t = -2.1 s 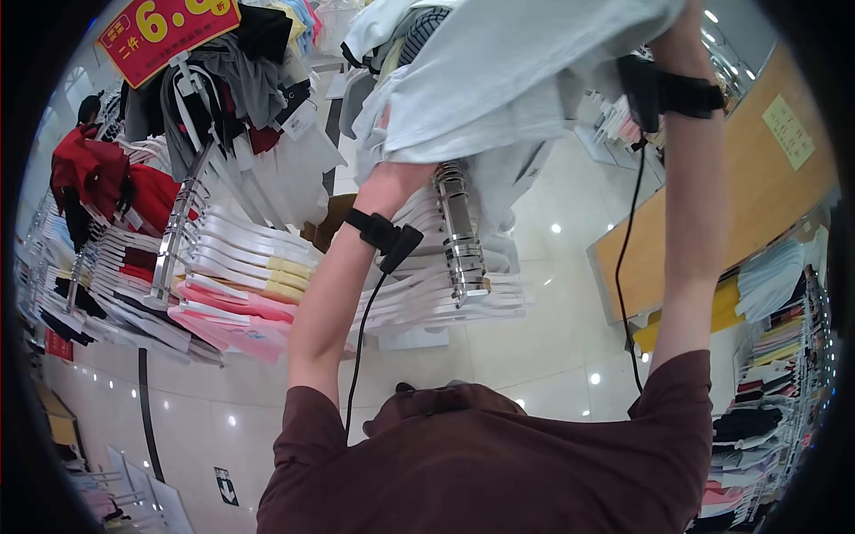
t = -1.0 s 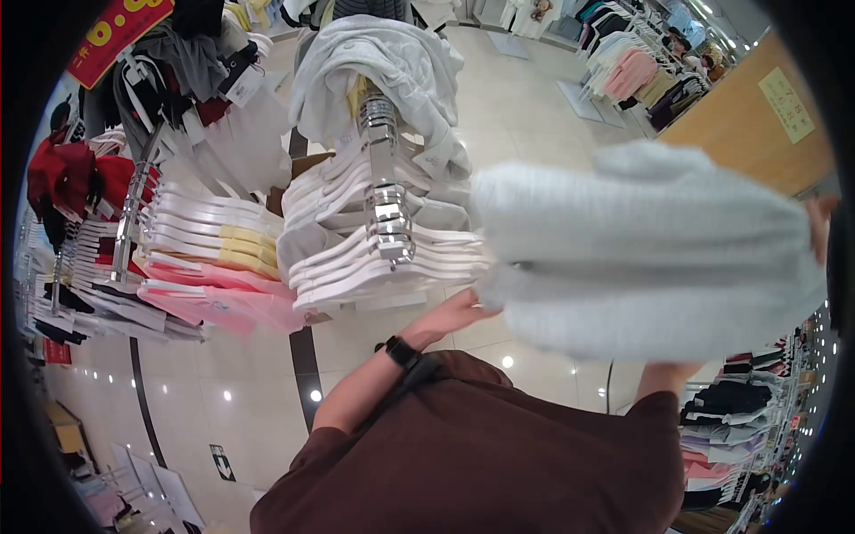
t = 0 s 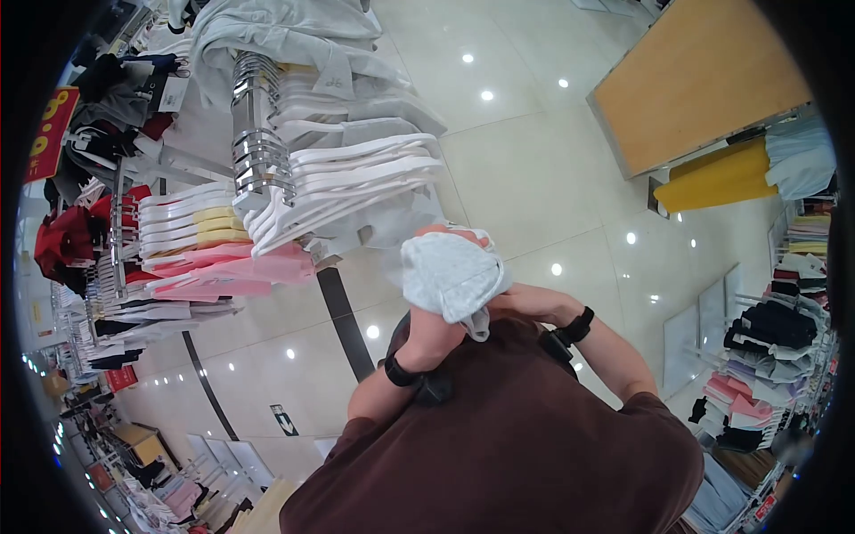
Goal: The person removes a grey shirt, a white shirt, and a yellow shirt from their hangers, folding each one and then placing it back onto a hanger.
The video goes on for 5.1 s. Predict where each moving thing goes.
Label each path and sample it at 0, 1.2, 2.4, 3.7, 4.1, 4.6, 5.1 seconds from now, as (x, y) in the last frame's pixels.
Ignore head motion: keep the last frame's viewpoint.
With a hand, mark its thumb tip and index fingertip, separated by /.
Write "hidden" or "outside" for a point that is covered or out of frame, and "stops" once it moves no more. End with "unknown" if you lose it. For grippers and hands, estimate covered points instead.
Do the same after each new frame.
light grey shirt: (452, 274) (455, 269) (316, 266) (310, 266) (299, 265) (308, 248) (335, 254)
white hanger: hidden hidden hidden (276, 167) (381, 121) (449, 139) (382, 249)
left hand: (459, 259)/(454, 230) (452, 283)/(445, 262) (318, 285)/(317, 263) (288, 269)/(289, 256) (287, 269)/(283, 259) (298, 256)/(296, 246) (336, 273)/(334, 258)
right hand: (480, 302)/(468, 305) (480, 253)/(461, 241) (310, 141)/(305, 136) (300, 158)/(297, 151) (389, 129)/(391, 110) (517, 115)/(441, 124) (460, 143)/(427, 186)

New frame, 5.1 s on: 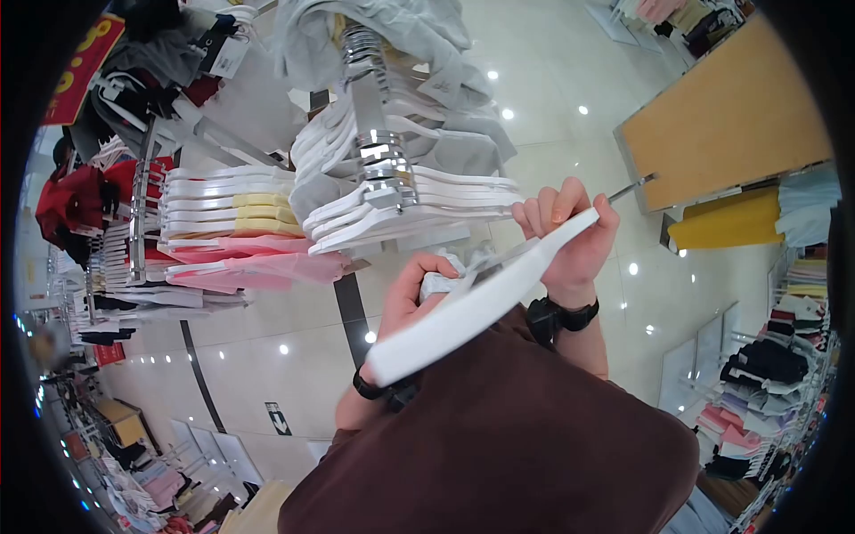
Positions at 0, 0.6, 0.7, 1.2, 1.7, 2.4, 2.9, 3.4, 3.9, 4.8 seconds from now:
light grey shirt: (452, 271) (491, 296) (488, 306) (495, 297) (507, 294) (496, 293) (540, 266) (569, 226) (502, 172) (361, 198)
white hanger: (514, 274) (537, 331) (529, 325) (541, 280) (550, 288) (521, 285) (550, 259) (588, 200) (462, 128) (392, 153)
bunch of white hangers: (407, 210) (407, 210) (407, 210) (407, 210) (407, 210) (407, 210) (407, 197) (406, 215) (422, 226) (408, 223)
left hand: (452, 291)/(449, 275) (507, 352)/(516, 331) (507, 376)/(520, 359) (466, 306)/(463, 294) (514, 307)/(503, 284) (500, 301)/(492, 294) (400, 211)/(410, 196) (386, 219)/(402, 202) (404, 240)/(417, 223) (406, 234)/(425, 224)
right hand: (603, 191)/(570, 222) (612, 247)/(575, 272) (604, 246)/(570, 270) (589, 253)/(595, 266) (576, 301)/(579, 290) (567, 294)/(565, 290) (587, 269)/(585, 267) (620, 217)/(616, 210) (508, 140)/(502, 129) (420, 158)/(407, 152)

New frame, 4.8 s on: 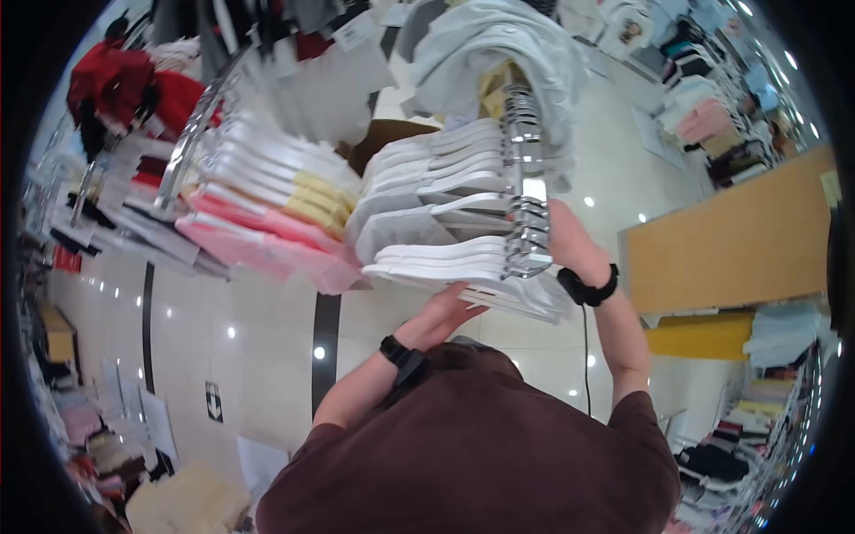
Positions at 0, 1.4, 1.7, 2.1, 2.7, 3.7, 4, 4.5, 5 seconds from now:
light grey shirt: (421, 230) (534, 225) stops
light grey shirt: (505, 47) (497, 50) (572, 42) (728, 103) (641, 332) (545, 362) (545, 354) (571, 350) (514, 342)
white hanger: (481, 204) (487, 185) stops
bunch of white hangers: (461, 270) (465, 267) (467, 259) (473, 252) stops
left hand: (466, 281)/(482, 277) (466, 280)/(482, 278) (466, 279)/(482, 280) (480, 309)/(497, 304) (565, 393)/(585, 344) (593, 364)/(604, 356) (597, 353)/(608, 336) (541, 354)/(549, 336) (512, 342)/(513, 332)
right hand: (524, 226)/(513, 215) (552, 40)/(555, 42) outside unknown

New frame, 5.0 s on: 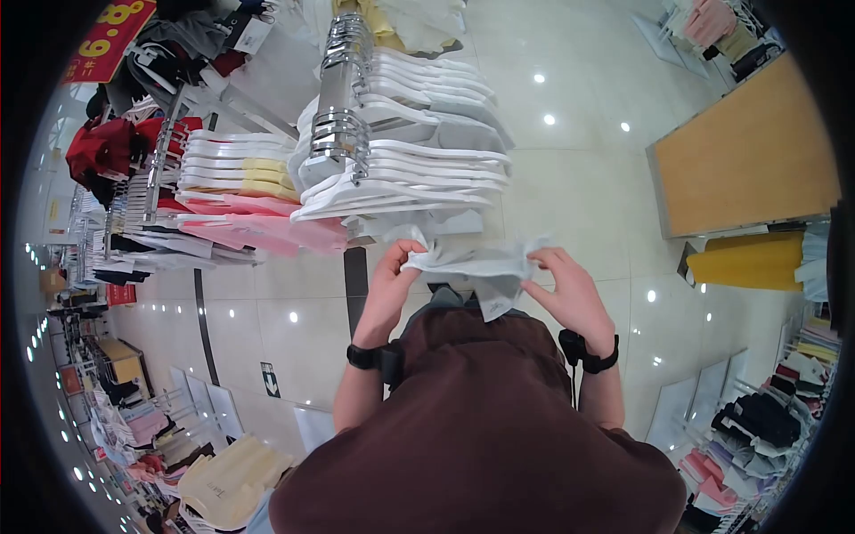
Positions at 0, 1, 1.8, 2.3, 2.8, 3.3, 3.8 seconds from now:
light grey shirt: (478, 270) (439, 277) (494, 278) (469, 264) (485, 261) (488, 271) (478, 266)
white hanger: hidden (456, 129) (513, 256) (512, 266) (518, 259) (518, 266) (531, 265)
left hand: (426, 264)/(426, 253) (388, 270)/(381, 273) (468, 251)/(464, 245) (398, 244)/(408, 240) (453, 252)/(445, 244) (463, 266)/(459, 250) (419, 226)/(423, 212)
right hand: (532, 277)/(536, 258) (524, 154)/(534, 151) (617, 223)/(583, 245) (562, 242)/(557, 259) (536, 246)/(543, 258) (533, 264)/(535, 262) (539, 271)/(542, 266)

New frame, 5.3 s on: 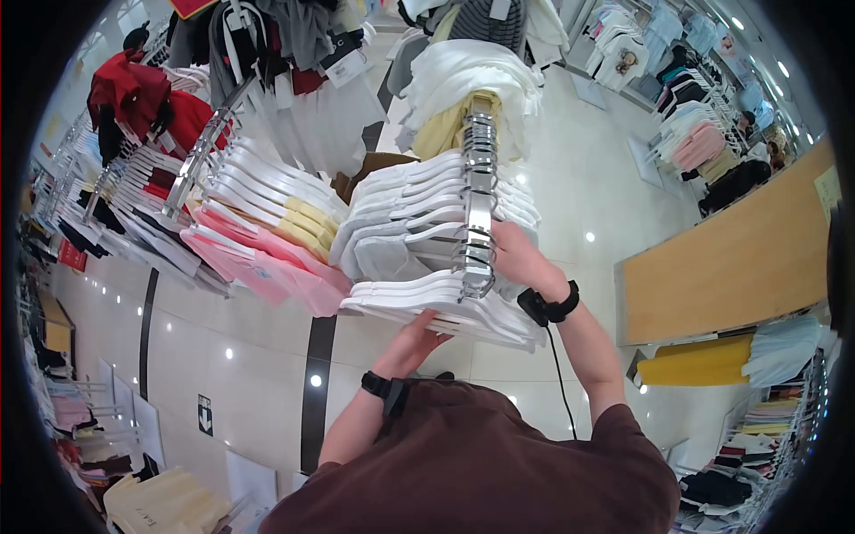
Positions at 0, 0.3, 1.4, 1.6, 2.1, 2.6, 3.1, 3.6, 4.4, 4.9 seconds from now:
light grey shirt: (401, 254) (383, 250) (370, 242) stops
white hanger: (448, 299) (440, 292) (395, 321) (405, 314) (409, 339) (425, 309) (434, 303) (426, 289) stops
bunch of white hangers: (438, 294) (434, 282) (415, 271) stops
left hand: (431, 305)/(447, 299) (435, 296)/(449, 290) (377, 338)/(391, 334) (400, 321)/(400, 314) (414, 314)/(429, 337) (415, 305)/(440, 328) (425, 309)/(451, 325) (398, 362)/(421, 343) (380, 260)/(367, 220) (392, 251)/(390, 220)
right hand: (476, 238)/(467, 232) (487, 242)/(483, 231) (484, 246)/(486, 223) (481, 270)/(486, 244) (515, 305)/(504, 289) (490, 298)/(466, 293) (497, 269)/(475, 277) (486, 291)/(507, 263) (477, 291)/(497, 246) (491, 273)/(508, 236)

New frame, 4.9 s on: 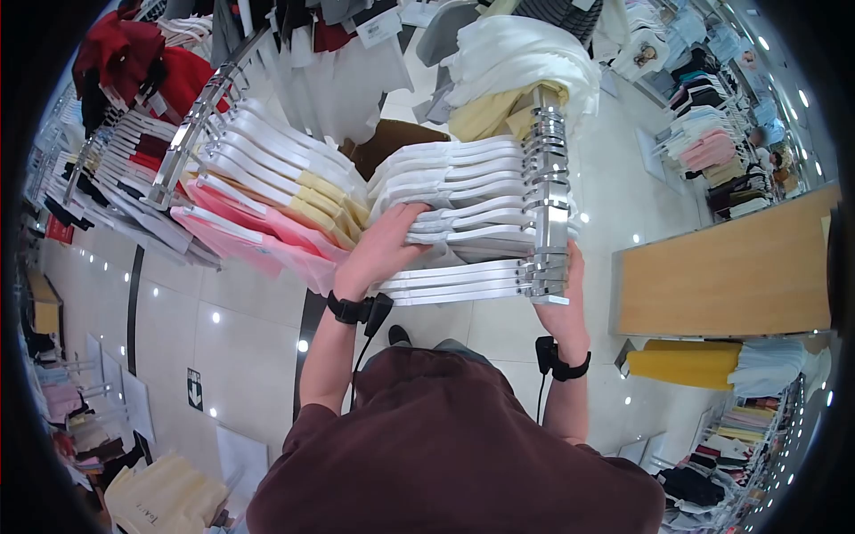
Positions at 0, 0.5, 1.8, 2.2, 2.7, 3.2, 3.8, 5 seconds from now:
white shirt: (521, 57) (521, 57) (521, 57) (521, 57) (521, 57) (521, 57) (597, 62) (638, 394)
left hand: (428, 245)/(428, 210) (432, 244)/(422, 209) (442, 284)/(443, 254) (433, 288)/(433, 274) (433, 294)/(435, 277) (445, 321)/(438, 285) (465, 358)/(468, 337) (616, 367)/(622, 346)
right hand: (531, 276)/(555, 240) (535, 281)/(545, 253) (530, 286)/(536, 272) (537, 294)/(542, 279) (542, 310)/(548, 275) (593, 74)/(600, 57) (711, 2)/outside (729, 400)/(728, 373)

